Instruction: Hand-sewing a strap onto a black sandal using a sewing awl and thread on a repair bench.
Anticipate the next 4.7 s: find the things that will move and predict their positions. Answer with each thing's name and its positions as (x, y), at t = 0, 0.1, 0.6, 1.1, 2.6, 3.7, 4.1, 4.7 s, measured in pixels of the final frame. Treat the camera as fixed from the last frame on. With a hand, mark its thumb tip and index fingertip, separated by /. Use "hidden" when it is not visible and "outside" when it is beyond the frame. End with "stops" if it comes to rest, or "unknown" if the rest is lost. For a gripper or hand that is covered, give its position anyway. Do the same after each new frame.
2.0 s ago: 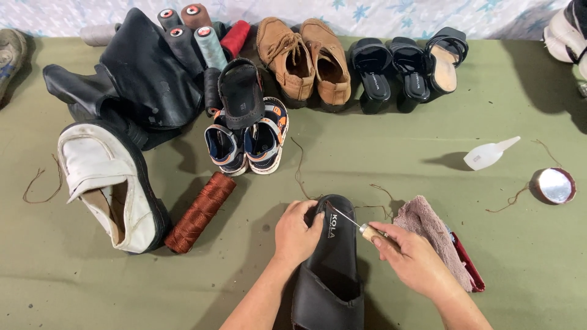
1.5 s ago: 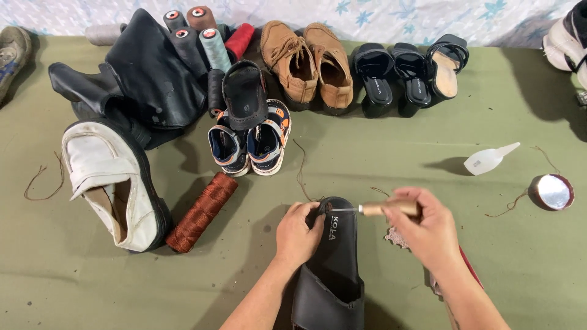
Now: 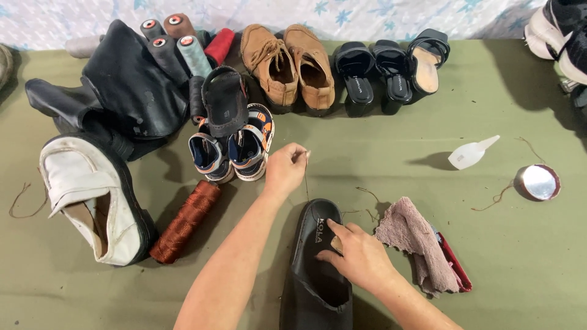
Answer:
wooden-handled sewing awl: (338, 243) (342, 248) (396, 216) (348, 238) (348, 232) (333, 223) (332, 218) (337, 235)
brown stitching thread strand: (306, 176) (307, 179) (300, 173) (304, 174) (305, 173) (305, 173) (306, 174) (294, 187)
left hand: (306, 155)/(307, 159) (302, 161)/(302, 158) (303, 186)/(285, 196) (314, 194)/(311, 203) (303, 193)/(306, 197) (300, 194)/(301, 197) (298, 196)/(298, 200) (266, 196)/(270, 197)
right hand: (320, 255)/(332, 221) (327, 255)/(335, 228) (429, 218)/(412, 207) (346, 255)/(345, 247) (349, 242)/(350, 226) (334, 228)/(332, 214) (331, 221)/(337, 220) (337, 240)/(335, 231)

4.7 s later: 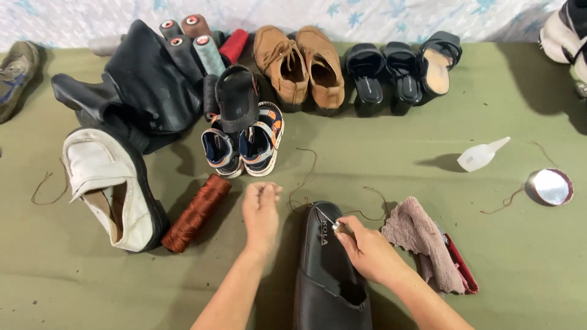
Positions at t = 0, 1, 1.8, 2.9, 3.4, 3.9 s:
brown stitching thread strand: (301, 182) (310, 176) (308, 175) (306, 172) (305, 173) (280, 189)
left hand: (273, 189)/(277, 190) (309, 192)/(304, 191) (316, 192)/(314, 193) (308, 194)/(306, 197) (297, 211)/(310, 208) (309, 219)/(307, 221)

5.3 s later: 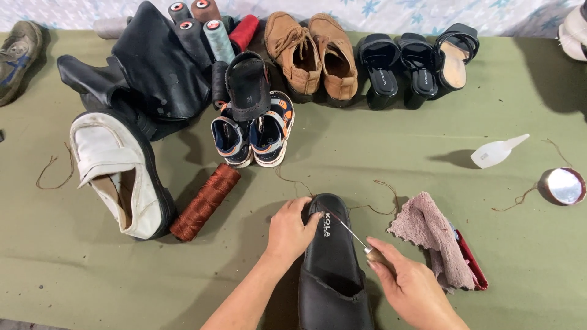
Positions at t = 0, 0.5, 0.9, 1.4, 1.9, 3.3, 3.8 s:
wooden-handled sewing awl: (373, 255) (372, 260) (373, 253) (402, 246) (393, 255) stops
brown stitching thread strand: (292, 181) (292, 181) (293, 200) (316, 195) (314, 161) (311, 168) (310, 162)
red thread snips: (471, 261) (471, 261) (471, 261) (471, 261) (471, 261) (471, 261) (458, 249)
left hand: (318, 215)/(309, 201) (320, 216)/(309, 203) (310, 204)/(312, 212) (317, 186)/(317, 194) (306, 115)/(307, 136) (311, 191)/(312, 195) (312, 185)/(314, 189)
right hand: (375, 265)/(370, 240) (375, 268)/(370, 244) (376, 265)/(370, 243) (403, 258)/(406, 233) (321, 277)/(314, 276) (389, 249)/(394, 229) (453, 249)/(454, 235)

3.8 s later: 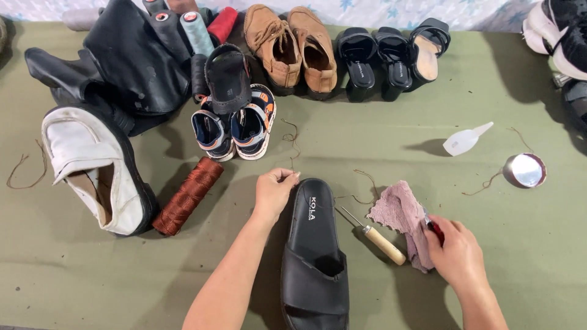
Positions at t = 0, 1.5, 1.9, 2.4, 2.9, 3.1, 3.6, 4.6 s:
red thread snips: (435, 230) hidden (309, 185) (310, 181) hidden hidden hidden hidden
right hand: (431, 231)/(432, 217) (308, 173)/(316, 176) (312, 173)/(310, 179) (319, 192)/(309, 179) (310, 182)/(316, 183) (312, 176)/(317, 182) (316, 176)/(316, 183) (317, 179)/(310, 182)

